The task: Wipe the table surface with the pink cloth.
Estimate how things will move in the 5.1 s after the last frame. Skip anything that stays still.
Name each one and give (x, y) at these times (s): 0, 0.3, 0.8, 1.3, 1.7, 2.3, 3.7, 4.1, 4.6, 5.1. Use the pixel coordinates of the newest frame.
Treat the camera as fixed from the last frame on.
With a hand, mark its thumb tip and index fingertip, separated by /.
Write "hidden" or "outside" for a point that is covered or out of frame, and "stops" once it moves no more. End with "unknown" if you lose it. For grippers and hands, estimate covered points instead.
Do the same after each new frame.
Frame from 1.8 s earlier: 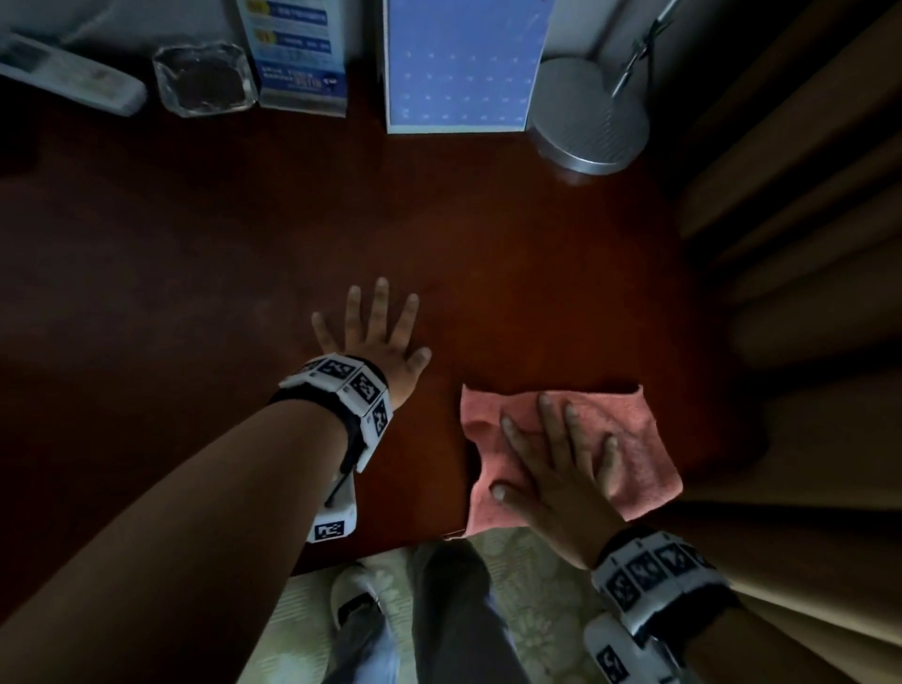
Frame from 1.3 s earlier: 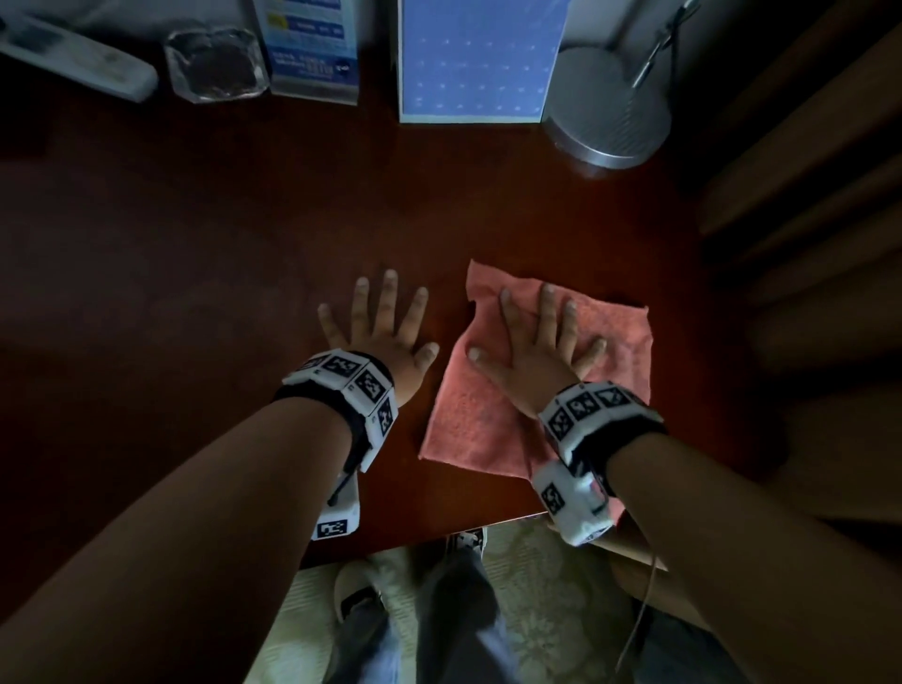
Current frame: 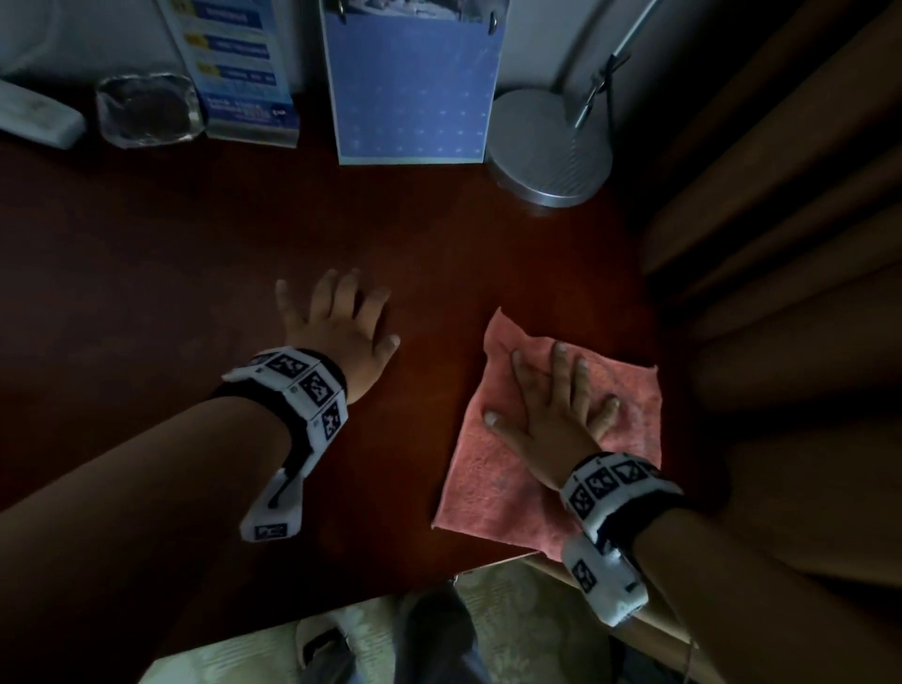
pink cloth: (555, 440) (543, 372) (551, 278) (578, 305) (587, 429) (578, 320) (638, 475) (604, 470) (454, 483) (369, 322)
left hand: (396, 330)/(382, 286) (426, 350)/(418, 298) (425, 354)/(418, 298) (427, 352)/(419, 298) (427, 351)/(417, 299) (427, 353)/(418, 298) (381, 425)/(370, 369) (382, 424)/(371, 369) (203, 413)/(184, 353) (193, 414)/(165, 354)
right hand: (485, 411)/(516, 352) (476, 344)/(504, 291) (502, 260)/(522, 218) (526, 289)/(560, 248) (507, 455)/(539, 373) (526, 307)/(557, 254) (587, 467)/(636, 416) (531, 460)/(582, 400) (362, 479)/(396, 393) (276, 317)/(306, 250)

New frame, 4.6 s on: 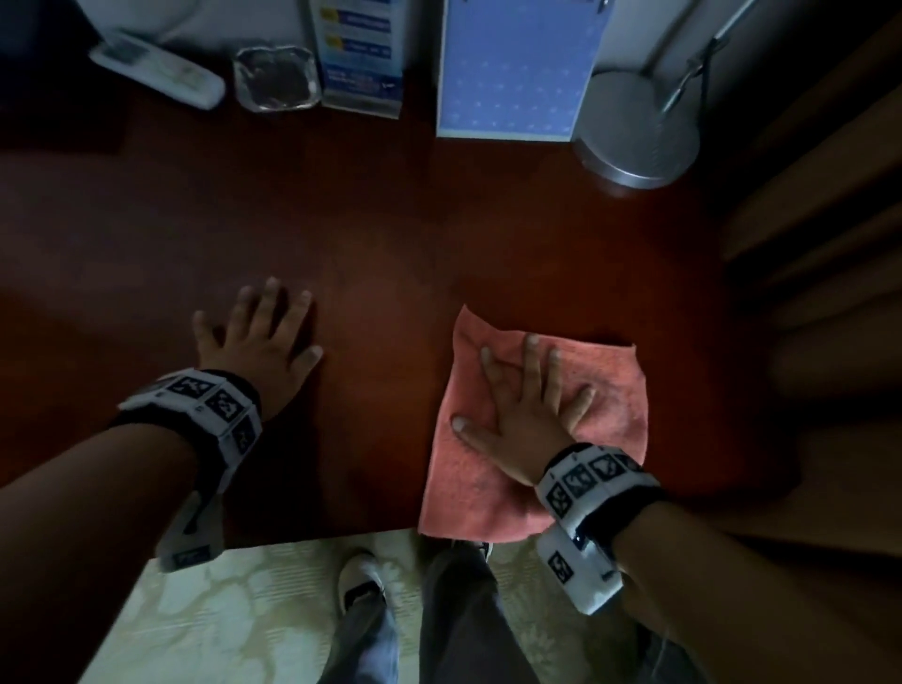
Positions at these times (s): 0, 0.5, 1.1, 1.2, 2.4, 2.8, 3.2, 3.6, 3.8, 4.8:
pink cloth: (536, 432) (462, 281) (429, 282) (430, 279) (273, 220) (239, 273) (271, 372) (96, 248) (49, 219) (88, 317)
left hand: (320, 345)/(306, 292) (309, 346)/(290, 292) (315, 340)/(300, 296) (321, 322)/(301, 290) (340, 247)/(288, 181) (294, 329)/(268, 228) (341, 429)/(301, 313) (193, 259)/(99, 212) (168, 228)/(62, 194) (182, 346)/(113, 261)
right hand: (452, 419)/(485, 346) (382, 269)/(410, 212) (372, 281)/(387, 235) (393, 281)/(400, 235) (457, 326)/(492, 276) (451, 329)/(486, 277) (460, 341)/(493, 277) (453, 331)/(488, 278) stops

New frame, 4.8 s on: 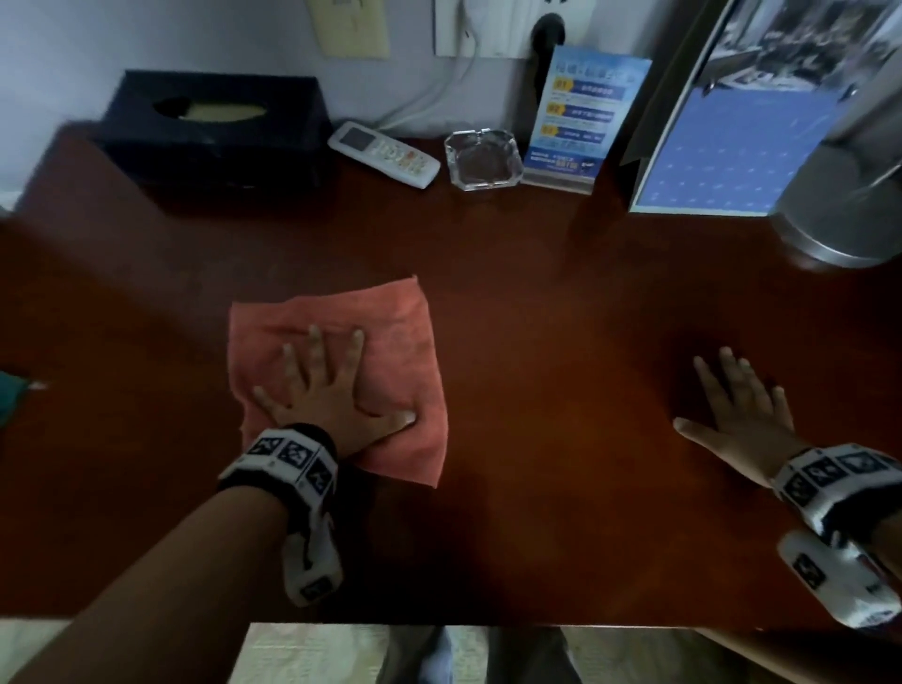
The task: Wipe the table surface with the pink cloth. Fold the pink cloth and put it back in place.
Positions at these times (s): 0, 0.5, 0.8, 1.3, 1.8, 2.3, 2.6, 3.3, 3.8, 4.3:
pink cloth: (341, 381) (239, 420) (216, 323) (326, 412) (287, 511) (22, 398) outside outside outside (3, 280)
left hand: (415, 412)/(357, 329) (322, 446)/(257, 358) (301, 338)/(234, 276) (404, 450)/(347, 368) (273, 666)/(286, 557) outside outside outside outside outside
right hand: (665, 419)/(699, 357) (429, 426)/(447, 350) (422, 436)/(442, 354) (389, 480)/(375, 397) (378, 508)/(375, 500) (115, 287)/(83, 271) outside outside (44, 164)/(54, 170) (62, 215)/(81, 190)

